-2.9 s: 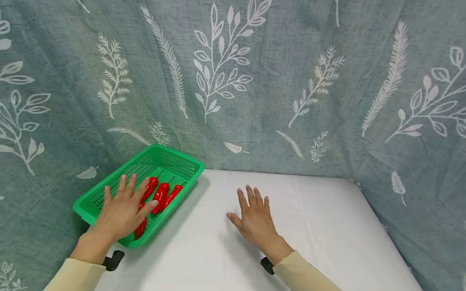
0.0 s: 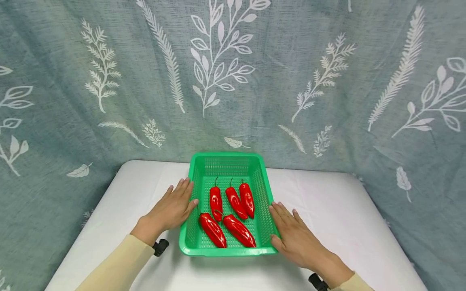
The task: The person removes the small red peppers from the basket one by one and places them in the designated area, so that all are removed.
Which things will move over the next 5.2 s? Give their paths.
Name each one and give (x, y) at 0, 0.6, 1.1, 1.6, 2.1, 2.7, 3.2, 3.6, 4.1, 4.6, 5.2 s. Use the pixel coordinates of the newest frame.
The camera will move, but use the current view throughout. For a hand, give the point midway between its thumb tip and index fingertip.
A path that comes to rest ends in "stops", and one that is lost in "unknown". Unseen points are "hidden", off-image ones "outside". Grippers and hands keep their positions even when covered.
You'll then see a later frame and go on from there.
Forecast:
small red pepper: (213, 230) (215, 231) (214, 231) (214, 231) (213, 230) (219, 221) (232, 202) (246, 189) (272, 183) (291, 183) (285, 191)
right hand: (275, 217) (274, 217) (250, 201) (215, 212) (212, 218) (217, 211) (233, 190) (248, 179) (274, 170) (293, 171) (287, 180)

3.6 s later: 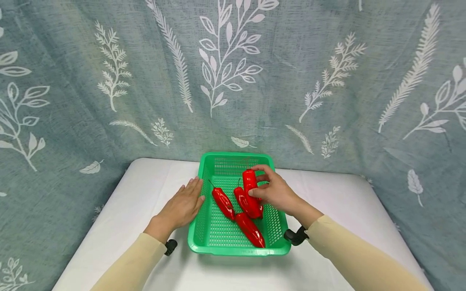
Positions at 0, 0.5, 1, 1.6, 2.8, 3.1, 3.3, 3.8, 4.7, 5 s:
small red pepper: (252, 188) (278, 183) (298, 184) (292, 191) (288, 196) stops
right hand: (254, 179) (280, 170) (300, 172) (293, 180) (290, 186) (290, 186) (290, 186) (290, 187) (281, 172) (257, 181)

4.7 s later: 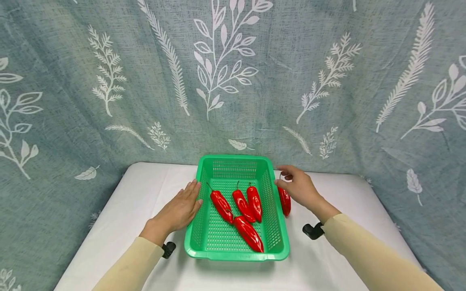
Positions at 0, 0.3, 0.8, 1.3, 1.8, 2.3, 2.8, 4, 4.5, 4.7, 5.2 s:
small red pepper: (248, 234) (248, 234) (248, 234) (249, 236) (249, 238) (239, 229) (244, 212) (268, 194) (288, 187) (291, 186) (296, 186)
right hand: (280, 174) (255, 184) (239, 213) (239, 222) (241, 230) (237, 217) (242, 202) (269, 181) (288, 173) (292, 173) (297, 173)

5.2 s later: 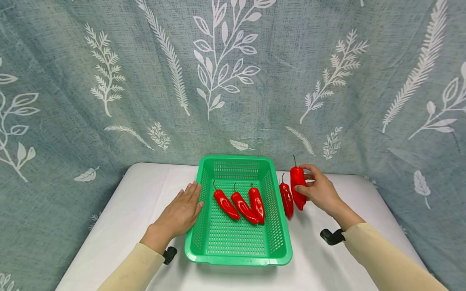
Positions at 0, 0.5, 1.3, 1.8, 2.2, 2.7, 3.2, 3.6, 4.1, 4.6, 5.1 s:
small red pepper: (299, 188) (301, 190) (302, 196) (300, 199) (300, 200) stops
right hand: (300, 175) (302, 177) (304, 185) (303, 188) (303, 189) (302, 190) (301, 191) (301, 191) (302, 190) (306, 185) (293, 170)

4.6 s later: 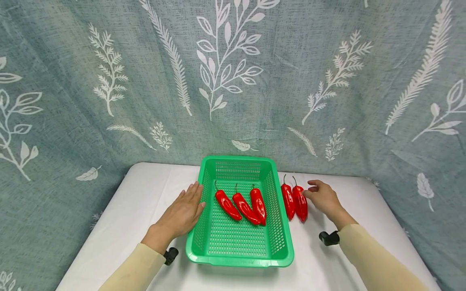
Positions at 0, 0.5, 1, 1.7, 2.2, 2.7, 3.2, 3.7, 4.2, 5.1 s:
small red pepper: (227, 205) (227, 205) (227, 205) (227, 205) (226, 205) (226, 203) (224, 201) (216, 205) (215, 206) (223, 199)
right hand: (308, 186) (295, 171) (253, 175) (226, 191) (225, 194) (228, 194) (226, 193) (218, 193) (216, 196) (226, 186)

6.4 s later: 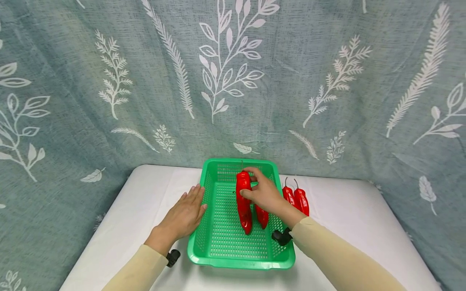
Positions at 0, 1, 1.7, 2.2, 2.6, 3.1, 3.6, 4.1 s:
small red pepper: (243, 192) (260, 188) (285, 182) (309, 183) (317, 190) (320, 197) (318, 203) (317, 205)
right hand: (247, 179) (264, 175) (288, 169) (311, 170) (319, 177) (322, 184) (321, 190) (320, 193)

